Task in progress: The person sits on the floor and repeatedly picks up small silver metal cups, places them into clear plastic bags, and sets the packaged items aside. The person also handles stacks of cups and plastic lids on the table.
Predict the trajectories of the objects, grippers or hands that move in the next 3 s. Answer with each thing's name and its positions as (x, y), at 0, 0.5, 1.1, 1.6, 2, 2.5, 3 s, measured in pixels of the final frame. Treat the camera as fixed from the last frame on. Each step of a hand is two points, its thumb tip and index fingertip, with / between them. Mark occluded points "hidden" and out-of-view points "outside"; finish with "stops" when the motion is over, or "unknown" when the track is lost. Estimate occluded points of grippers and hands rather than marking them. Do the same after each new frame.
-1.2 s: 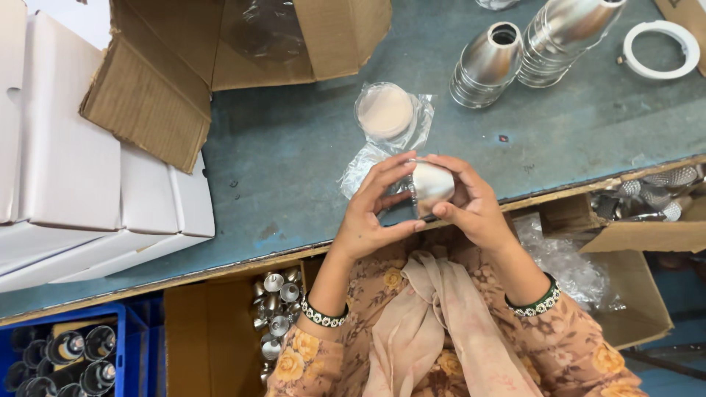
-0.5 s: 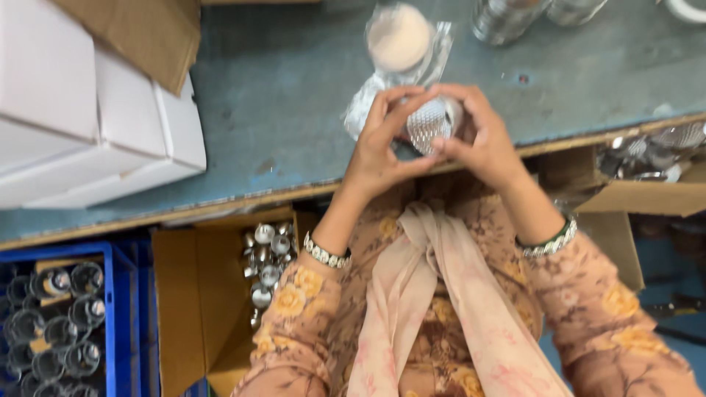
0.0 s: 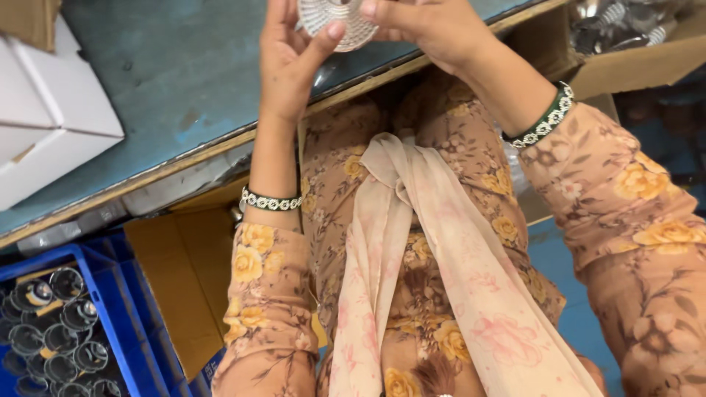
silver faceted reflector cup: (336, 19) outside outside outside outside outside outside
left hand: (338, 29)/outside (331, 16)/outside outside outside outside outside outside
right hand: (370, 7)/(361, 2) (394, 137)/(403, 129) (381, 58)/(384, 39) (381, 76)/(385, 55) (381, 96)/(382, 79) (394, 121)/(390, 105) (388, 98)/(383, 79)

